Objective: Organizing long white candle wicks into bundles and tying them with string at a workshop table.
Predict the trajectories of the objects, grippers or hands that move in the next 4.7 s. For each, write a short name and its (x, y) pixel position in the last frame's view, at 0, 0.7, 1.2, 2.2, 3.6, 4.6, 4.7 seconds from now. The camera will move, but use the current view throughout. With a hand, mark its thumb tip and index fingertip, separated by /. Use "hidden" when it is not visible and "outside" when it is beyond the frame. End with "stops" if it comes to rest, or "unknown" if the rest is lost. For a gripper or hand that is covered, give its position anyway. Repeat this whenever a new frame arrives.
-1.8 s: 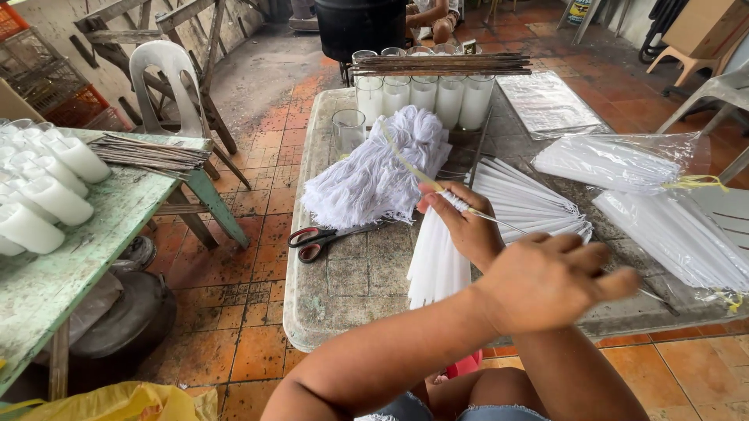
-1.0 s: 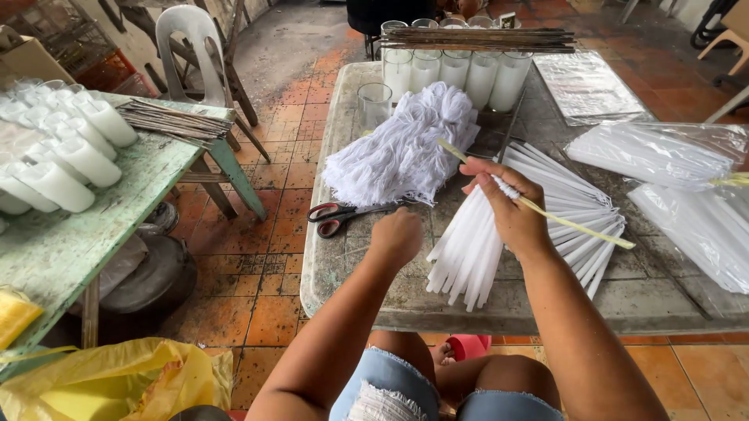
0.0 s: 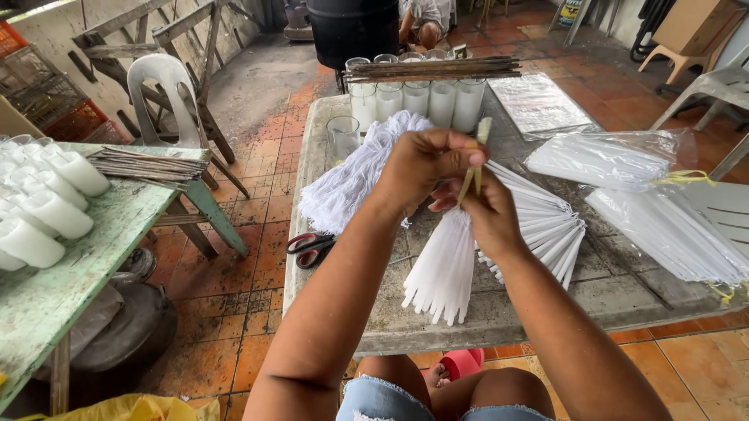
piece of yellow string: (475, 166) (466, 167) (462, 180) (506, 167) (484, 198) stops
left hand: (491, 163)/(483, 154) (483, 163)/(476, 136) (479, 155)/(478, 149) (498, 175)/(497, 163) (485, 186)/(484, 189) (483, 202)/(484, 197) (478, 197)/(481, 193)
right hand: (454, 183)/(447, 181) (453, 188)/(447, 191) (453, 191)/(447, 185) (499, 168)/(505, 156) (495, 199)/(493, 201) (491, 198)/(498, 195) (489, 201)/(490, 199)

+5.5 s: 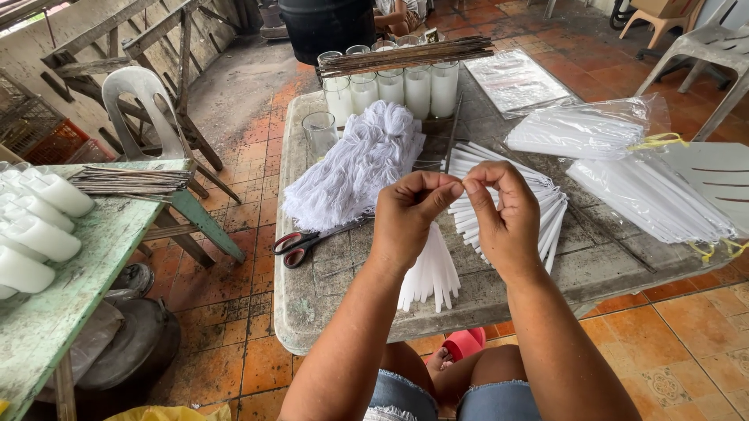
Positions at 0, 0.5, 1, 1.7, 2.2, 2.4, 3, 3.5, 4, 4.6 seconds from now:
bundle of thin white candles: (429, 267) (426, 269) (415, 225) (514, 72) (494, 107) stops
piece of yellow string: (461, 185) (457, 178) (441, 93) (465, 130) (471, 138) stops
left hand: (465, 185)/(458, 181) (460, 184)/(461, 186) (468, 47)/(445, 69) (509, 22)/(517, 19) (465, 116)/(470, 115) (397, 120)/(401, 113) (271, 141)/(270, 140) (307, 228)/(301, 215) (310, 232)/(304, 224) (311, 234)/(306, 227)
right hand: (472, 176)/(470, 181) (474, 168)/(467, 169) (483, 247)/(471, 245) (485, 262)/(480, 252) (492, 249)/(481, 247) (483, 249)/(475, 247) (465, 252)/(461, 249) (453, 255)/(452, 251) (456, 250)/(453, 248) (450, 252)/(451, 240)

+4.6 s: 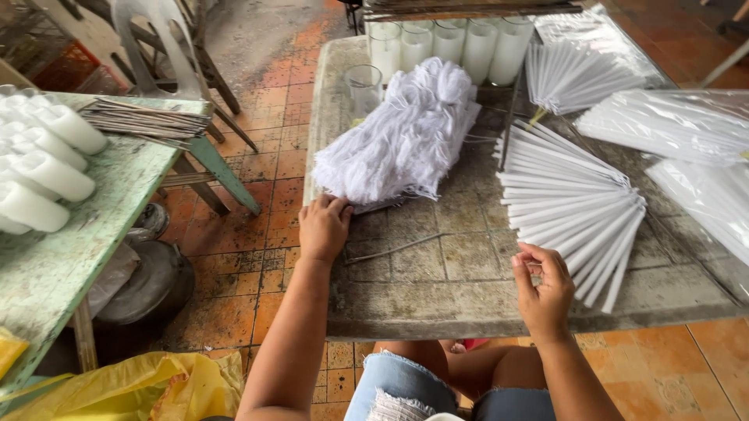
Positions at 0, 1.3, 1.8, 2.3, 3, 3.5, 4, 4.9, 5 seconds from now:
roll of yellow string: (11, 351) outside (241, 240) (472, 174) (488, 201) stops
red and black scissors: (346, 221) (346, 221) (346, 221) (346, 221) (355, 219) (365, 249) (424, 232) (438, 226) (438, 226)
left hand: (353, 210)/(347, 201) (25, 333)/outside (243, 254)/(250, 222) (455, 179)/(435, 172) (335, 238)/(339, 229) (337, 269)/(352, 234) (397, 232)/(417, 218) (416, 228)/(435, 209) (418, 228)/(436, 208)
right hand: (519, 257)/(522, 244) (345, 326)/(336, 267) (336, 316)/(355, 233) (508, 292)/(499, 283) (531, 315)/(523, 301) (556, 352)/(547, 336) (557, 350)/(552, 339) (570, 176)/(561, 170) (563, 173)/(553, 168)

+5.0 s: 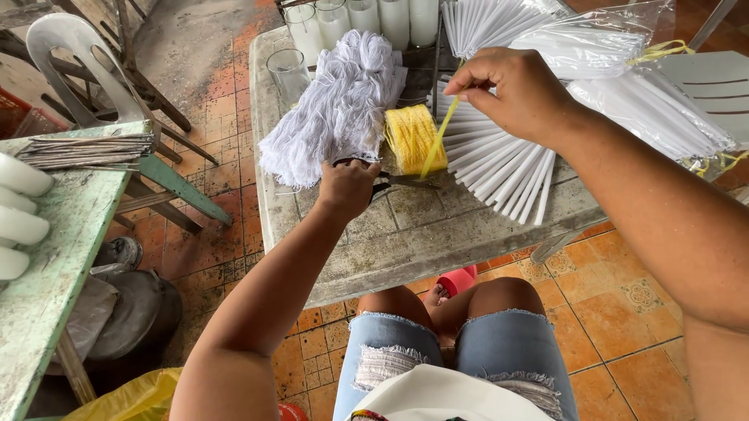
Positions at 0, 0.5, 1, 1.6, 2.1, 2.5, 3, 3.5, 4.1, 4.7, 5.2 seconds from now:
red and black scissors: (384, 179) (383, 179) (383, 180) (384, 182) (387, 182) (388, 182) (388, 182) (387, 182) (314, 204) stops
piece of yellow string: hidden hidden hidden hidden hidden hidden hidden (384, 119) (443, 247) (440, 244) (450, 289)
left hand: (364, 183)/(379, 163) (369, 183)/(383, 159) (370, 186)/(381, 161) (368, 193)/(385, 164) (369, 189)/(387, 166) (371, 188)/(388, 165) (378, 189)/(393, 164) (372, 193)/(394, 164) (356, 205)/(360, 192) (438, 247)/(441, 248) (406, 270)/(409, 262)
right hand: (460, 93)/(449, 89) (429, 96)/(417, 94) (424, 98)/(413, 98) (416, 105)/(406, 104) (408, 106)/(399, 105) (400, 108)/(393, 106) (392, 112)/(382, 109) (385, 94)/(378, 97) (453, 222)/(464, 192) (455, 223)/(457, 217) (468, 231)/(477, 213)

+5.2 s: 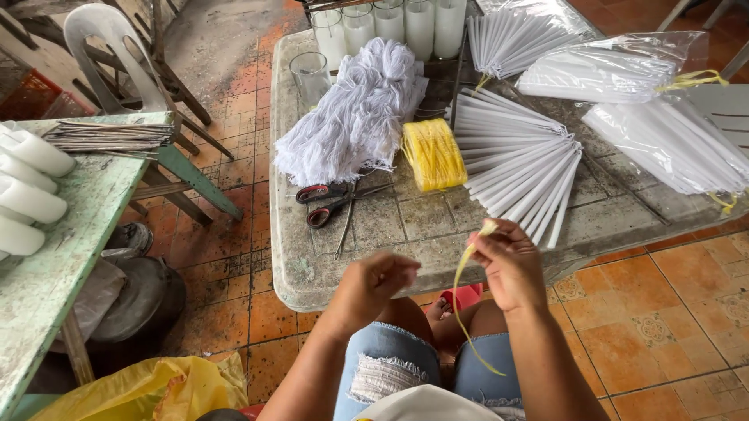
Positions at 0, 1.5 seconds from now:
piece of yellow string: (456, 298) (443, 306)
left hand: (413, 275)/(417, 267) (443, 277)/(428, 240)
right hand: (479, 242)/(489, 224) (437, 247)/(441, 237)

